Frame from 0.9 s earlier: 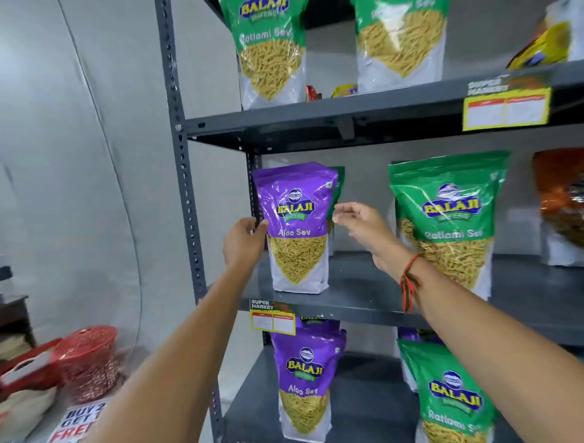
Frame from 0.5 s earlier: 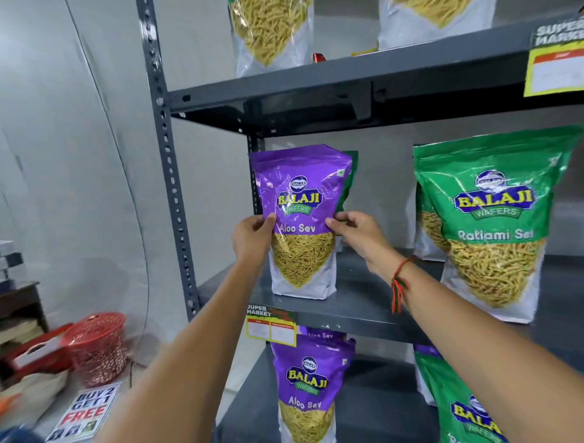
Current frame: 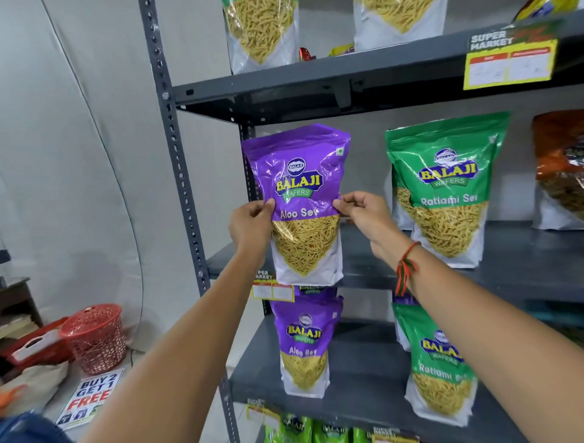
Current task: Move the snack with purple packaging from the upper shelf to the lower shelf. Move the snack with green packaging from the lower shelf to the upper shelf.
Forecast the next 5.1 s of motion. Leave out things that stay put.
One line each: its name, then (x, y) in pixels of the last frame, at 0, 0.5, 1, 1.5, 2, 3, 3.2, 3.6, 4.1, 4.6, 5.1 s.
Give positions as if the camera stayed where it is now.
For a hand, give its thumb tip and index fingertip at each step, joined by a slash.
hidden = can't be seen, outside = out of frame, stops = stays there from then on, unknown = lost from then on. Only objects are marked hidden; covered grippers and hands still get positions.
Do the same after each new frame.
purple Balaji Aloo Sev snack bag: (302, 206) (344, 319) (360, 347) (360, 348) (354, 346) stops
green Balaji Ratlami Sev snack bag: (441, 364) (441, 364) (441, 364) (441, 364) (441, 356) (468, 383) (439, 351) (338, 216) (307, 195) (309, 197) (300, 195)
left hand: (270, 198)/(276, 214) (311, 304)/(315, 320) (334, 344)/(324, 362) (335, 339)/(327, 341) (419, 357)/(408, 350) (440, 379)/(439, 390) (410, 351)/(411, 363) (301, 214)/(304, 226) (278, 190)/(281, 194) (305, 236)/(284, 215) (296, 247)/(280, 224)
right hand: (333, 204)/(335, 204) (380, 316)/(383, 315) (384, 345)/(388, 352) (388, 351)/(387, 349) (477, 372)/(483, 377) (521, 405)/(518, 406) (499, 371)/(493, 371) (380, 228)/(378, 227) (339, 201)/(339, 200) (325, 233)/(337, 214) (309, 247)/(315, 224)

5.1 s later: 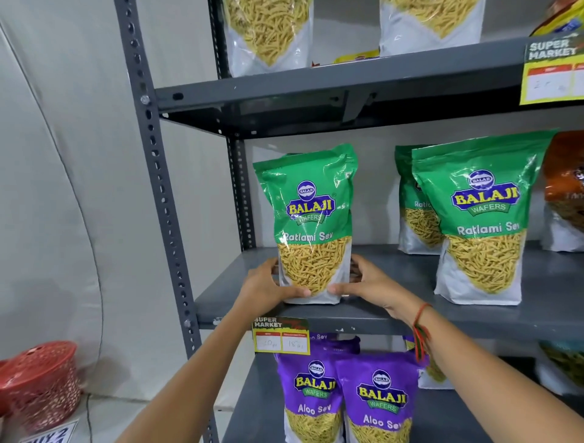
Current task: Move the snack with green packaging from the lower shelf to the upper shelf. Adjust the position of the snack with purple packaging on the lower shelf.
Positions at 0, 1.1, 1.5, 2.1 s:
purple Balaji Aloo Sev snack bag: (380, 408) (380, 408) (376, 409) (449, 405)
left hand: (312, 293)/(286, 261) outside/(365, 439) outside outside
right hand: (329, 292)/(331, 261) (431, 417)/(427, 403) outside/(399, 428) outside/(475, 436)

